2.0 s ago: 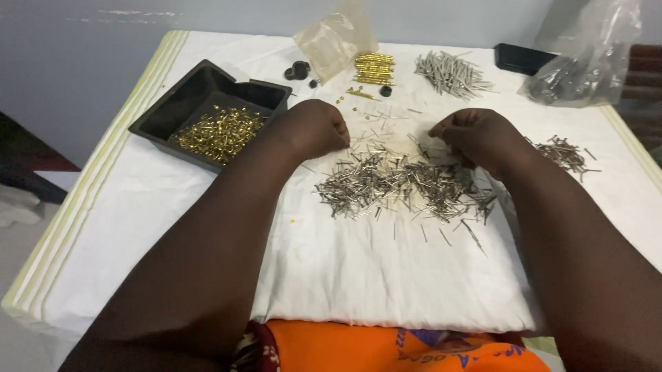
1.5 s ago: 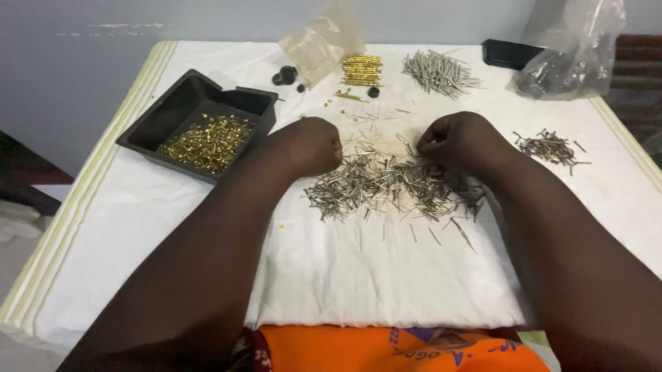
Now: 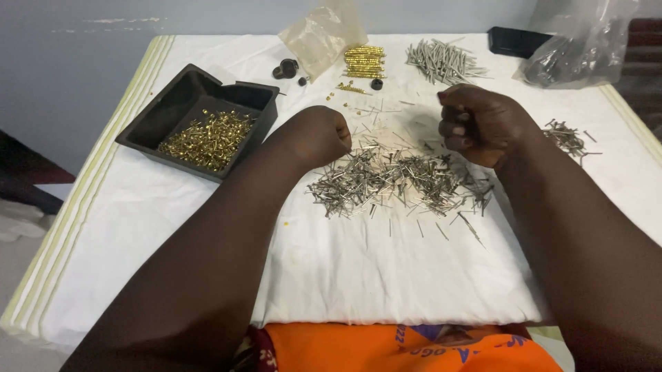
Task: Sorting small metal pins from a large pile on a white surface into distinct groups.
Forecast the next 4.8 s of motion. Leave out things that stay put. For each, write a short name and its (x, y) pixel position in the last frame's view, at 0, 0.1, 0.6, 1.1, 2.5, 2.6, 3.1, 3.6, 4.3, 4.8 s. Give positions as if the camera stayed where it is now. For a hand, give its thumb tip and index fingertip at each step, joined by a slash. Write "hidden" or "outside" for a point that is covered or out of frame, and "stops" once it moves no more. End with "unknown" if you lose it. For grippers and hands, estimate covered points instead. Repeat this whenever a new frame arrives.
small bunch of dark metal pins: hidden hidden hidden (419, 147) (401, 156) (399, 156) (391, 156) (391, 154) (407, 160) (418, 163)
left hand: (342, 146)/(341, 148) (342, 145)/(341, 152) (351, 124)/(357, 127) (353, 140)/(351, 139) (341, 149)/(338, 150) (345, 153)/(340, 155) (356, 133)/(356, 133) (377, 145)/(376, 147) (385, 156)/(381, 163) (374, 130)/(376, 135)
right hand: (442, 97)/(455, 105) (447, 94)/(466, 102) (448, 118)/(444, 115) (419, 150)/(423, 144) (401, 157)/(405, 155) (401, 157)/(398, 149) (394, 161)/(396, 160) (398, 165)/(399, 161) (445, 113)/(433, 110) (419, 170)/(423, 164)

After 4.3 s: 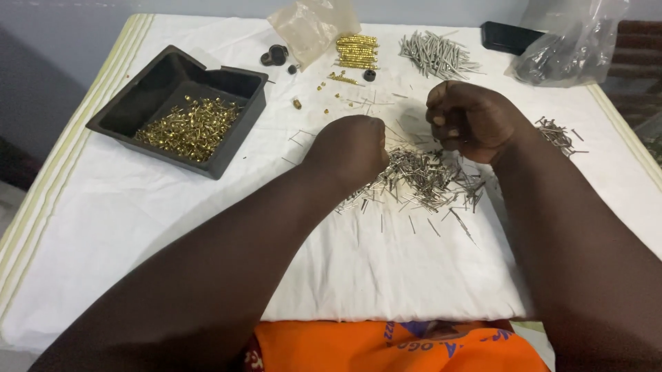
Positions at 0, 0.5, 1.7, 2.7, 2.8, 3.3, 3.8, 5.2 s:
small bunch of dark metal pins: (402, 153) (413, 157) (427, 140) (419, 139) (411, 140) hidden hidden hidden
left hand: (381, 148)/(376, 156) (371, 121)/(372, 127) (368, 147)/(362, 161) (392, 148)/(385, 156) (397, 151)/(388, 161) (241, 72)/(243, 75) (436, 117)/(432, 133) (383, 149)/(382, 132)
right hand: (444, 105)/(431, 102) (414, 164)/(418, 158) (432, 143)/(432, 135) (423, 141)/(426, 142) (413, 140)/(419, 142) (451, 69)/(439, 100) (406, 83)/(386, 145) (543, 73)/(562, 81)

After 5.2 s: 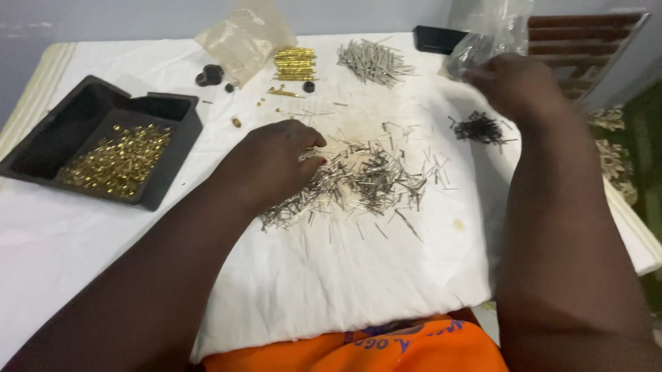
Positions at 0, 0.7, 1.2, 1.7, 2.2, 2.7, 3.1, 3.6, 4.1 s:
small bunch of dark metal pins: hidden hidden (338, 151) (336, 163) (322, 167) (308, 172) (310, 172) (311, 171) (323, 161)
pinch of thin metal pins: hidden hidden hidden (318, 182) (295, 151) (294, 152) (295, 145) (290, 153) (289, 160)
left hand: (321, 161)/(319, 144) (283, 163)/(288, 164) (276, 138)/(286, 140) (309, 186)/(313, 184) (287, 151)/(290, 155) (284, 151)/(284, 152) (294, 144)/(289, 140) (282, 154)/(284, 157) (276, 154)/(276, 164)
right hand: (461, 73)/(482, 79) (337, 175)/(342, 165) (339, 154)/(345, 151) (344, 168)/(343, 154) (314, 177)/(318, 167) (307, 180)/(320, 175) (314, 173)/(318, 164) (310, 176)/(320, 170) (323, 162)/(327, 162)

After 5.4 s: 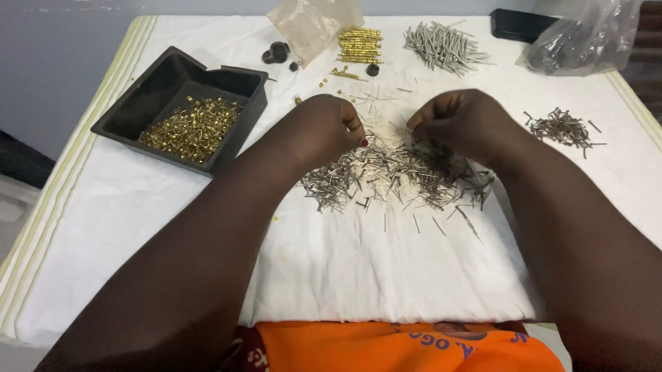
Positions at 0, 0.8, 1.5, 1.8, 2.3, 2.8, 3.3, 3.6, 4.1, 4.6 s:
small bunch of dark metal pins: (410, 128) (408, 125) (421, 146) (413, 158) (392, 155) (373, 153) (344, 172) (359, 166) (359, 157) (360, 149)
pinch of thin metal pins: (364, 142) (355, 137) (360, 126) (401, 148) hidden hidden hidden hidden hidden hidden
left hand: (361, 137)/(353, 144) (347, 137)/(351, 140) (357, 129)/(354, 127) (389, 149)/(399, 141) (340, 201)/(330, 165) (356, 133)/(367, 139) (324, 174)/(329, 164) (333, 176)/(338, 161) (322, 146)/(327, 143) (317, 140)/(340, 142)
right hand: (420, 136)/(416, 130) (416, 129)/(418, 124) (411, 109)/(392, 126) (404, 91)/(377, 145) (436, 111)/(431, 95) (376, 160)/(378, 159) (356, 183)/(350, 174) (364, 178)/(363, 166) (354, 179)/(352, 170) (363, 154)/(372, 158)

